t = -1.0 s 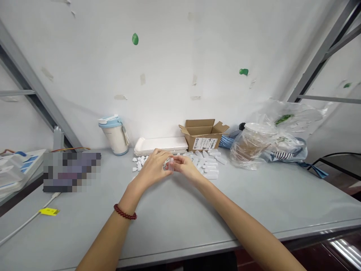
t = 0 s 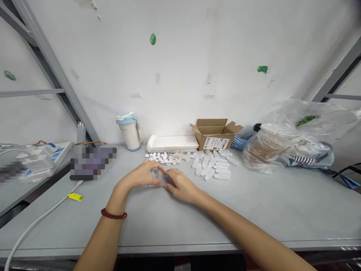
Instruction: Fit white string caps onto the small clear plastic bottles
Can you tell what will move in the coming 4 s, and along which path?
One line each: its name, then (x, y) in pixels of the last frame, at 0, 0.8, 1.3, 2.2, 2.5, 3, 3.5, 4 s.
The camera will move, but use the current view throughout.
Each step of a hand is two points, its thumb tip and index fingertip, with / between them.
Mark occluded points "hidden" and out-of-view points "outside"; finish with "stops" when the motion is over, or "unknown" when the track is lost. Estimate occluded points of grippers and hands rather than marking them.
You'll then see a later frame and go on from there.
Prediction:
left hand: (163, 183)/(165, 173) (152, 181)/(152, 166) (148, 189)/(149, 174) (149, 188)/(150, 172) (150, 188)/(149, 172) (155, 163)/(147, 161) (163, 158)/(163, 159) (171, 158)/(175, 158)
right hand: (165, 185)/(161, 175) (161, 188)/(161, 170) (159, 189)/(158, 172) (159, 188)/(159, 173) (158, 189)/(159, 173) (178, 169)/(177, 158) (193, 159)/(190, 156) (188, 161)/(187, 161)

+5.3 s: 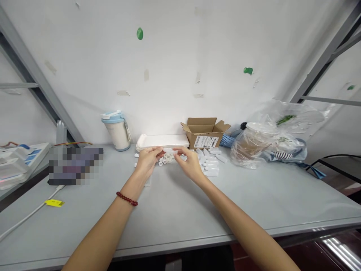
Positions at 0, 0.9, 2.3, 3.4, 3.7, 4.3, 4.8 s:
small clear plastic bottle: (174, 153) (173, 156) (174, 153) (167, 160) (155, 170) (154, 175) (153, 177)
left hand: (164, 147)/(163, 148) (177, 153)/(173, 148) (172, 159)/(175, 148) (169, 167)/(167, 158) (157, 179)/(156, 165) (155, 184)/(156, 170) (156, 185)/(155, 173)
right hand: (176, 153)/(172, 150) (168, 159)/(173, 160) (172, 155)/(173, 151) (169, 159)/(166, 157) (164, 170)/(159, 171) (159, 178)/(158, 178) (157, 181)/(157, 178)

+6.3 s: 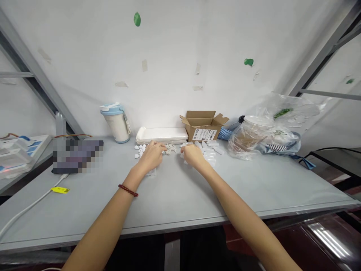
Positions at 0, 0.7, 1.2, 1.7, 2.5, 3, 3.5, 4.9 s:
small clear plastic bottle: hidden (180, 149) (179, 145) (171, 146) (173, 146) (175, 144) (173, 147) (164, 155)
left hand: (158, 152)/(167, 152) (162, 150)/(169, 147) (162, 146)/(165, 133) (164, 149)/(168, 141) (169, 150)/(175, 141) (169, 149)/(177, 143) (168, 147)/(175, 141) (164, 161)/(167, 152)
right hand: (188, 153)/(182, 154) (184, 151)/(179, 149) (178, 145)/(174, 144) (173, 148)/(171, 145) (172, 150)/(171, 141) (172, 148)/(174, 141) (170, 150)/(173, 143) (167, 158)/(166, 157)

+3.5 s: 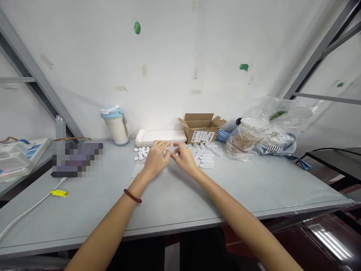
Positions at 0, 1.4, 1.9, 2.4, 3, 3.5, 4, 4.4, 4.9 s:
small clear plastic bottle: (172, 149) (163, 157) (159, 165) (159, 168) (158, 173) stops
small clear plastic bottle: hidden hidden hidden hidden hidden (185, 161) (182, 160) (179, 160) (180, 150)
left hand: (167, 149)/(174, 143) (163, 163)/(166, 155) (160, 173)/(161, 162) (159, 175)/(161, 164) (159, 152)/(164, 154) (161, 157)/(169, 158) (162, 156)/(169, 152) (161, 154)/(169, 142) (160, 151)/(167, 136)
right hand: (170, 152)/(172, 146) (166, 160)/(165, 159) (164, 169)/(162, 168) (162, 172)/(162, 169) (165, 168)/(164, 166) (192, 154)/(187, 154) (189, 160)/(182, 158) (186, 160)/(178, 158) (179, 151)/(176, 148)

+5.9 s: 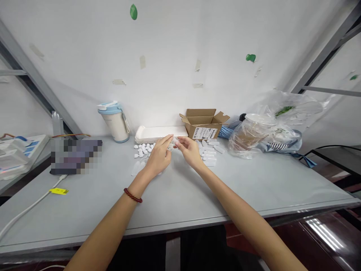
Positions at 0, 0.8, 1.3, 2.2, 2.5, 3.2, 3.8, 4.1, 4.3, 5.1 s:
small clear plastic bottle: (176, 142) (177, 144) (176, 143) (174, 149) (169, 157) (166, 163) (164, 165) (163, 165) (163, 165) (164, 168)
left hand: (166, 149)/(175, 136) (171, 149)/(180, 141) (170, 148)/(176, 140) (175, 154)/(175, 142) (170, 163)/(170, 147) (167, 172)/(169, 154) (166, 174)/(170, 156) (165, 172)/(169, 155) (165, 172)/(168, 154) (169, 166)/(169, 153)
right hand: (175, 142)/(176, 138) (175, 141)/(176, 139) (174, 141)/(176, 141) (172, 144)/(174, 145) (171, 154)/(172, 156) (169, 165)/(168, 167) stops

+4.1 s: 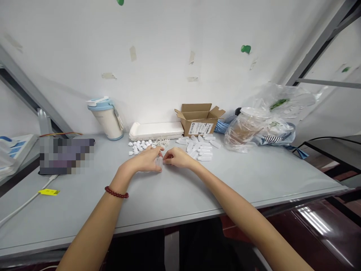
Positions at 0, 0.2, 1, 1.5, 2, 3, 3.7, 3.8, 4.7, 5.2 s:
small clear plastic bottle: hidden hidden hidden hidden hidden (181, 138) (176, 143) (175, 143) (171, 141) (168, 140)
white string cap: hidden hidden hidden hidden hidden (159, 136) (158, 136) (159, 136) (167, 139) (165, 135)
left hand: (161, 169)/(165, 152) (161, 169)/(165, 151) (165, 162)/(165, 150) (154, 150)/(162, 148) (160, 150)/(166, 150) (156, 131)/(163, 132) (157, 134)/(161, 135) (158, 133)/(160, 133) (167, 141)/(172, 140) (166, 140)/(170, 142)
right hand: (165, 162)/(163, 164) (165, 162)/(163, 164) (166, 162)/(164, 163) (183, 143)/(178, 142) (184, 146)/(179, 145) (184, 144)/(179, 136) (175, 147)/(172, 138) (173, 147)/(170, 138) (170, 145)/(168, 135) (168, 145)/(168, 138)

